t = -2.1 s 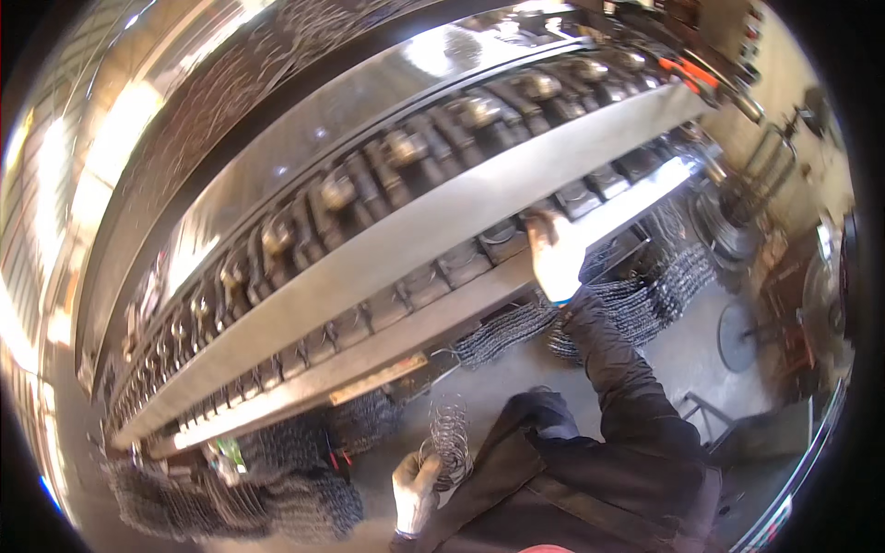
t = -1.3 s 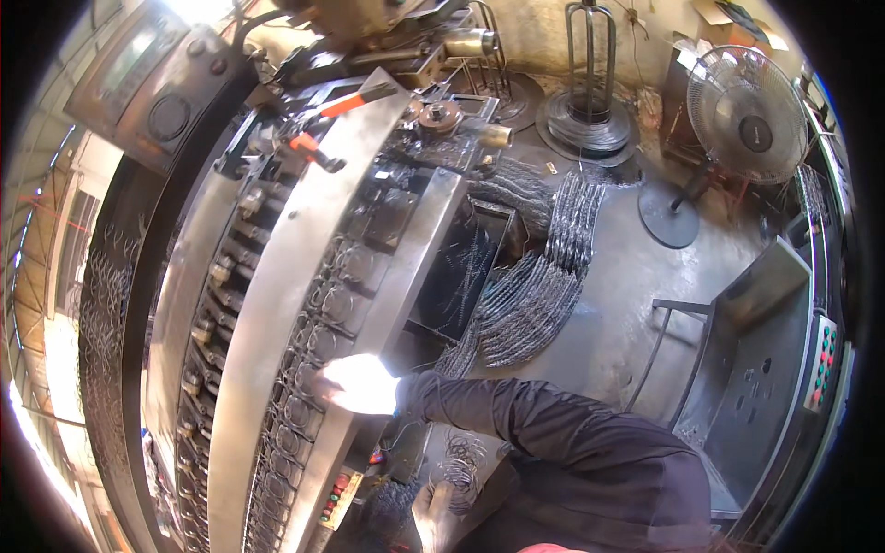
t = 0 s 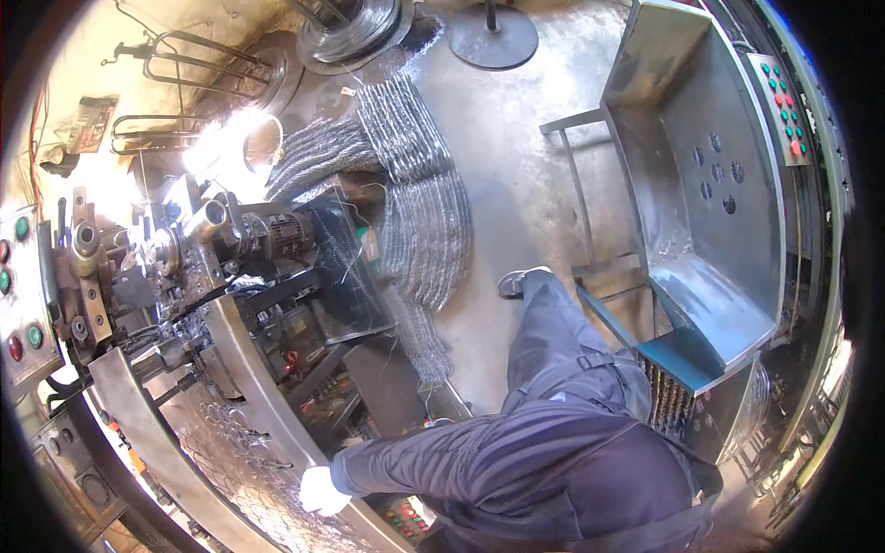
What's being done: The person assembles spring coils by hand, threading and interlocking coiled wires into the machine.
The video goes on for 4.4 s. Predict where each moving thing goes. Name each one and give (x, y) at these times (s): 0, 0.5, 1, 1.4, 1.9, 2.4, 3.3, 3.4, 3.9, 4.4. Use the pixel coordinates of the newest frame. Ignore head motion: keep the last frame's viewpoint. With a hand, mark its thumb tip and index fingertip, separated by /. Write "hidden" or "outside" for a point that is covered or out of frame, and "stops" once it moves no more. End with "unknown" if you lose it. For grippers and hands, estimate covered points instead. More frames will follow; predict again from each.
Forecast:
bunch of nested wire coil springs: hidden (453, 496) (490, 544) outside outside outside outside outside outside outside
left hand: (429, 476)/(414, 462) (453, 504)/(439, 493) (488, 552)/(498, 546) outside outside outside outside outside outside outside
right hand: (323, 515)/(317, 506) (323, 509)/(320, 500) outside outside outside outside outside outside outside outside

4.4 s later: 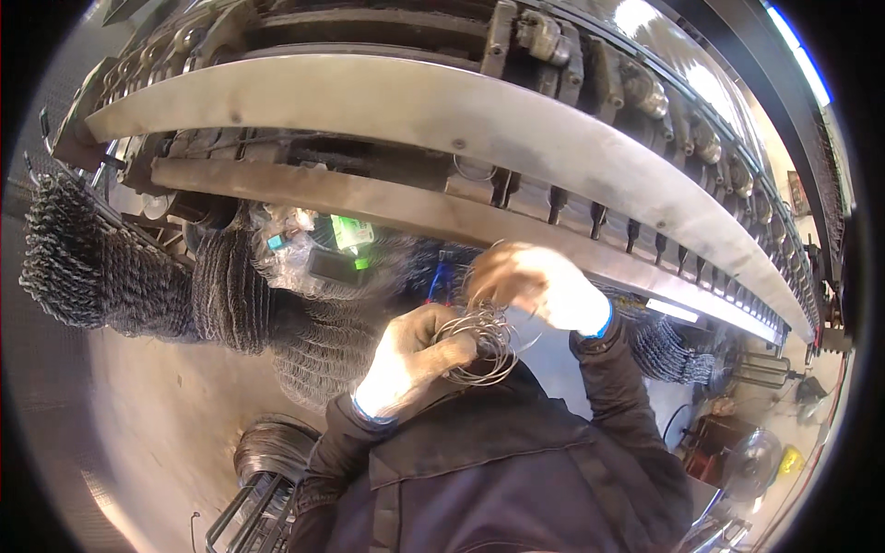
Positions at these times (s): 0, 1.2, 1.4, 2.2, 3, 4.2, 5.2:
bunch of nested wire coil springs: (483, 339) (589, 342) (594, 343) (635, 351) (655, 349) hidden hidden
left hand: (474, 346)/(465, 343) (584, 363)/(573, 351) (589, 362)/(579, 354) (621, 351)/(622, 347) (647, 345)/(642, 343) (698, 363)/(690, 359) (582, 475)/(575, 467)
right hand: (512, 293)/(491, 273) (599, 216)/(599, 199) (609, 259)/(603, 237) (642, 255)/(641, 235) (662, 316)/(654, 297) (692, 251)/(695, 237) (581, 464)/(572, 465)

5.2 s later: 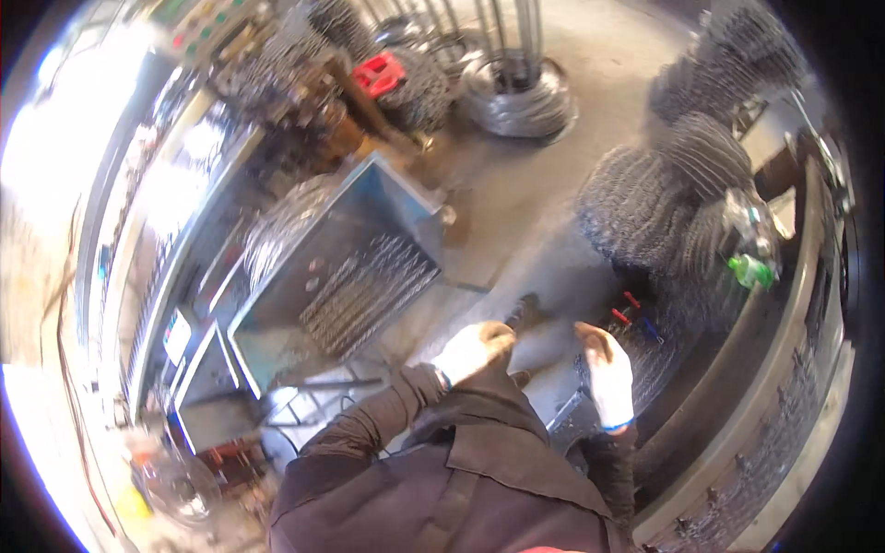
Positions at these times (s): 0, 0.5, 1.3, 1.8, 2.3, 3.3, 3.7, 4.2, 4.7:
bunch of nested wire coil springs: hidden hidden (390, 294) (390, 292) (340, 292) (462, 527) (538, 546) (548, 542) (555, 551)
left hand: (513, 341)/(512, 340) (381, 321)/(371, 314) (387, 308)/(383, 294) (397, 300)/(391, 295) (338, 310)/(335, 309) (462, 536)/(477, 515) (540, 551)/(552, 542) (554, 546)/(557, 530) outside/(566, 538)
right hand: (591, 342)/(583, 331) (446, 320)/(448, 318) (417, 283)/(417, 276) (406, 279)/(409, 277) (375, 283)/(378, 291) (487, 538)/(510, 526) outside/(565, 552) outside outside

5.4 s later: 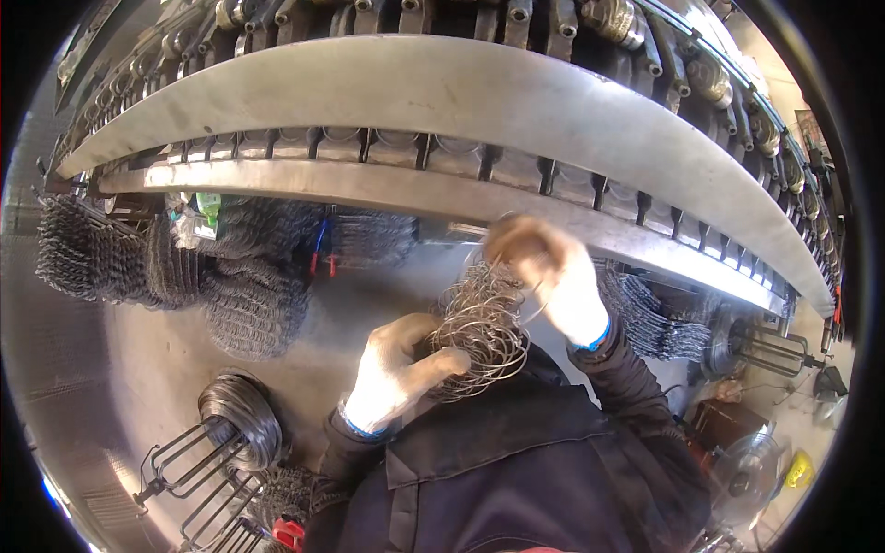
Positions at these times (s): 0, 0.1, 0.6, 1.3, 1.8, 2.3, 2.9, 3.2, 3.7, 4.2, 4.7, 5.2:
bunch of nested wire coil springs: (481, 332) (486, 329) (520, 335) (579, 345) (612, 354) (642, 353) (692, 357) (705, 358) (710, 368) (723, 356) (751, 357) (758, 352)
left hand: (467, 358)/(455, 340) (470, 357)/(456, 340) (502, 340)/(493, 333) (561, 339)/(555, 331) (600, 362)/(593, 351) (634, 356)/(623, 348) (692, 364)/(678, 346) (707, 359)/(694, 342) (709, 377)/(701, 357) (722, 362)/(716, 343) (750, 363)/(746, 335) (757, 356)/(750, 328)
right hand: (511, 261)/(508, 242) (540, 211)/(545, 191) (555, 269)/(540, 248) (604, 293)/(592, 261) (650, 209)/(649, 189) (675, 215)/(676, 202) (701, 235)/(703, 220) (716, 316)/(705, 294) (730, 241)/(731, 228) (733, 246)/(734, 238) (757, 315)/(751, 295) (761, 328)/(754, 307)

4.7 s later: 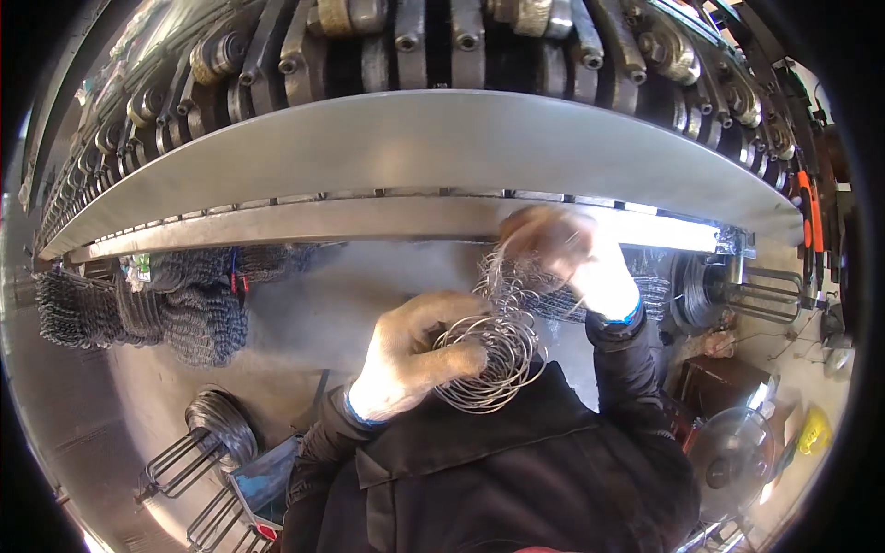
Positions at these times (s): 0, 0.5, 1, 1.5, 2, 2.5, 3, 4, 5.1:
bunch of nested wire coil springs: (494, 350) (544, 338) (584, 358) (591, 354) (527, 369) (340, 379) (260, 377) (324, 344) (309, 361)
left hand: (479, 363)/(482, 307) (519, 348)/(512, 292) (573, 374)/(561, 313) (582, 368)/(570, 312) (513, 383)/(500, 330) (327, 378)/(325, 345) (249, 379)/(248, 352) (300, 396)/(301, 398) (366, 474)/(376, 480)
right hand: (539, 266)/(524, 231) (568, 289)/(546, 251) (622, 179)/(619, 162) (646, 193)/(655, 183) (651, 170)/(653, 156) (645, 189)/(651, 172) (498, 173)/(509, 155) (324, 347)/(317, 337) (309, 368)/(306, 352)

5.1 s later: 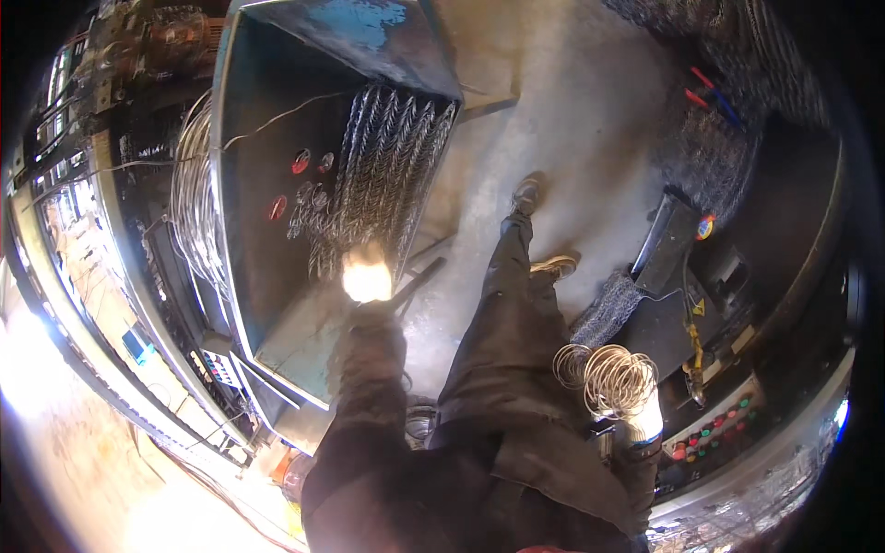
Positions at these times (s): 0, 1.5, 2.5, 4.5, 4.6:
bunch of nested wire coil springs: (611, 380) (836, 272) hidden hidden hidden
right hand: (607, 396)/(621, 363) (821, 277)/(827, 237) unknown

